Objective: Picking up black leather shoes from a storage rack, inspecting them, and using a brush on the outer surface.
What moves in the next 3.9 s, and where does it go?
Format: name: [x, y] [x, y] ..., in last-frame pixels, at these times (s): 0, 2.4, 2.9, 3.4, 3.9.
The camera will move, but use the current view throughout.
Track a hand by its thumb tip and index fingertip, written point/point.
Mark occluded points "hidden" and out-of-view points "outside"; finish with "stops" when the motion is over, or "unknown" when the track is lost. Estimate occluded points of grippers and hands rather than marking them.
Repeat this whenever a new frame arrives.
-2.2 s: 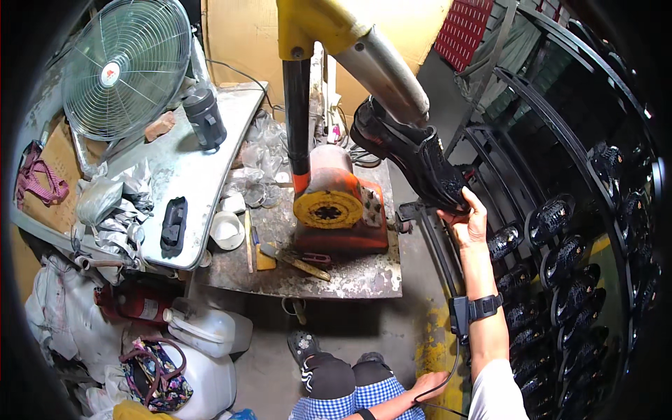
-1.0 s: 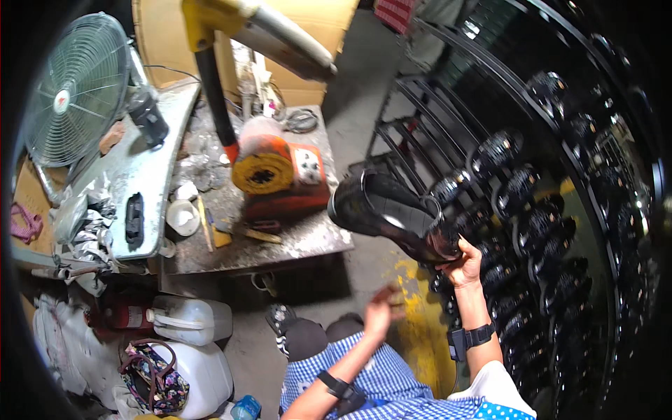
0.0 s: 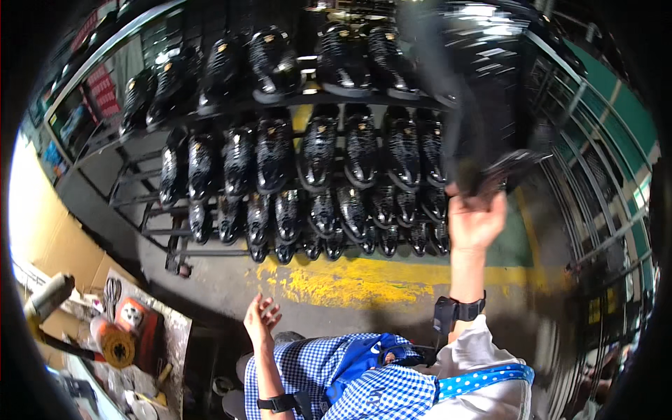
black leather loafer: hidden [74, 66] [74, 66] [63, 79] [50, 90]
left hand: [255, 300]/[261, 296] [284, 309]/[292, 308] [278, 297]/[284, 296] [260, 294]/[265, 293] [263, 291]/[268, 288]
right hand: [498, 193]/[485, 168] [56, 258]/[34, 233] [56, 119]/[51, 91] unknown

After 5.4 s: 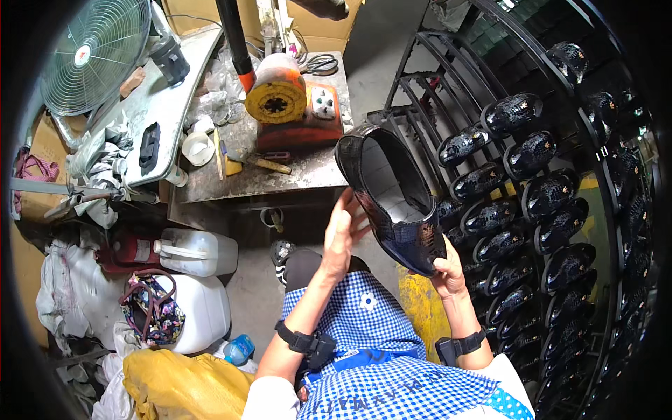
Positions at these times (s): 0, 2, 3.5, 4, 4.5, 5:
black leather loafer: [393, 202] [373, 52] [365, 69] [374, 110] [384, 162] [310, 213]
left hand: [343, 213]/[348, 192] [345, 213]/[355, 209] [345, 214]/[355, 211] [342, 213]/[352, 210] [329, 210]/[342, 206] [267, 229]/[296, 203]
right hand: [438, 264]/[425, 226] [380, 85]/[393, 68] [376, 98]/[400, 81] [417, 142]/[404, 131] [439, 202]/[423, 179] [385, 222]/[365, 212]

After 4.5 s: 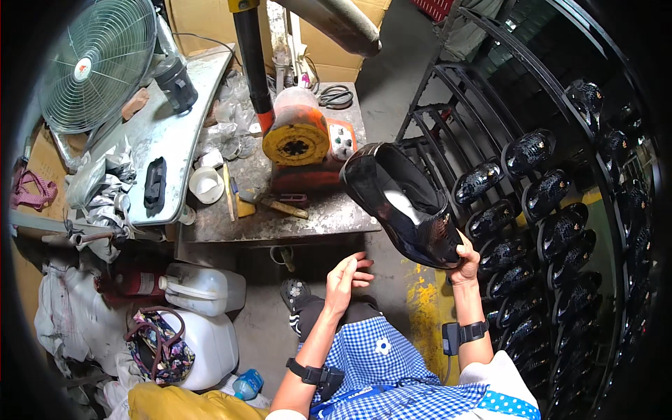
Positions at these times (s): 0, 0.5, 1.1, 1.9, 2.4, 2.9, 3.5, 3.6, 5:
black leather loafer: [404, 207] [331, 265] [243, 306] [347, 305] [382, 329] [380, 333] [364, 342] [366, 342] [374, 333]
pink thread snips: [292, 198] [292, 198] [300, 198] [358, 258] [424, 324] [426, 333] [376, 368] [374, 369] [375, 376]
left hand: [352, 260]/[363, 253] [292, 286]/[318, 253] [193, 323]/[213, 293] [328, 321]/[350, 299] [375, 344]/[381, 313] [369, 349]/[377, 319] [320, 331]/[366, 312] [320, 334]/[367, 312] [330, 349]/[370, 320]
right hand: [461, 249]/[443, 224] [412, 276]/[388, 261] [311, 199]/[312, 194] [425, 280]/[410, 267] [443, 319]/[434, 307] [442, 329]/[440, 319] [409, 367]/[408, 360] [405, 370]/[404, 362] [403, 377]/[401, 367]

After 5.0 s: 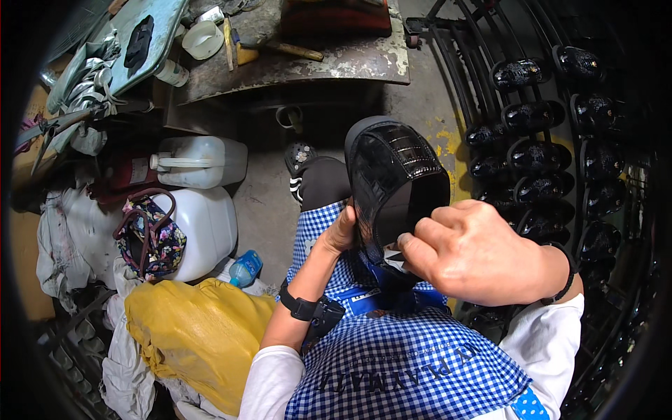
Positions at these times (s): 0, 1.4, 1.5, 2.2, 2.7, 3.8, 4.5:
black leather loafer: [395, 199] [395, 193] [367, 196] [240, 205] [341, 117] hidden hidden
pink thread snips: [397, 253] [395, 242] [402, 214] [346, 44] hidden [346, 51] [346, 51]
left hand: [338, 212]/[390, 185] [340, 202]/[385, 179] [316, 177]/[361, 159] [221, 187]/[259, 136] [286, 131]/[324, 107] [443, 187]/[440, 182] [442, 161]/[440, 159]
right hand: [435, 261]/[436, 244] [432, 257]/[432, 238] [446, 210]/[446, 184] [347, 47]/[340, 32] [435, 164]/[395, 141] unknown

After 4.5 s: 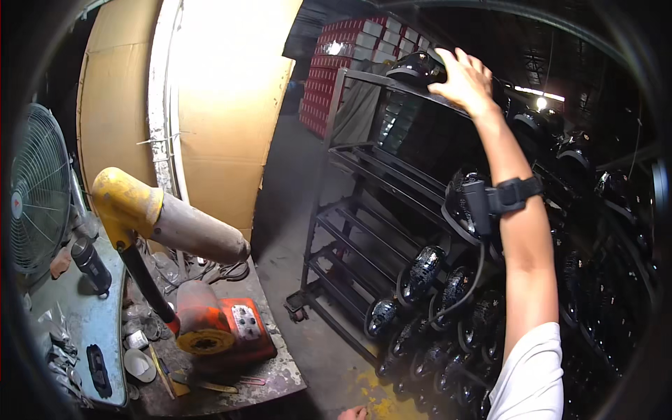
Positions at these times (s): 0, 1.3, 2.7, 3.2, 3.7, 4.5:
black leather loafer: hidden outside [362, 413] [362, 419] outside [485, 69]
left hand: [365, 409]/[364, 407] outside outside/[318, 418] outside/[291, 413] outside/[298, 411] outside/[363, 418]
right hand: [436, 88]/[442, 54] outside [400, 417]/outside outside outside/[387, 411] [499, 87]/[516, 98]

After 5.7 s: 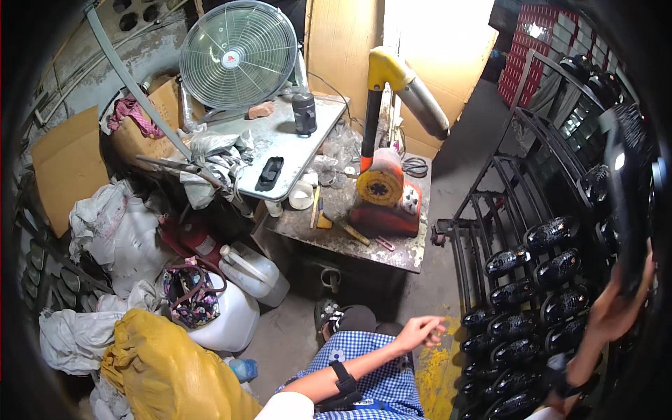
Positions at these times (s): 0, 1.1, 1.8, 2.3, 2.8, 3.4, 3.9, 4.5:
black leather loafer: [628, 194] [439, 290] [450, 248] [449, 197] [446, 179] [442, 182] [454, 187] [441, 293]
left hand: [438, 320]/[444, 319] [422, 290]/[424, 288] [418, 313]/[423, 317] [424, 323]/[426, 326] [422, 321]/[424, 323] [422, 320]/[424, 324] [420, 317]/[423, 322] [382, 258]/[400, 264]
right hand: [606, 293]/[641, 266] [452, 330]/[442, 326] [463, 286]/[461, 278] [466, 220]/[455, 219] [462, 192]/[453, 190] [449, 205]/[466, 199] [468, 212]/[480, 206] [482, 330]/[470, 307]

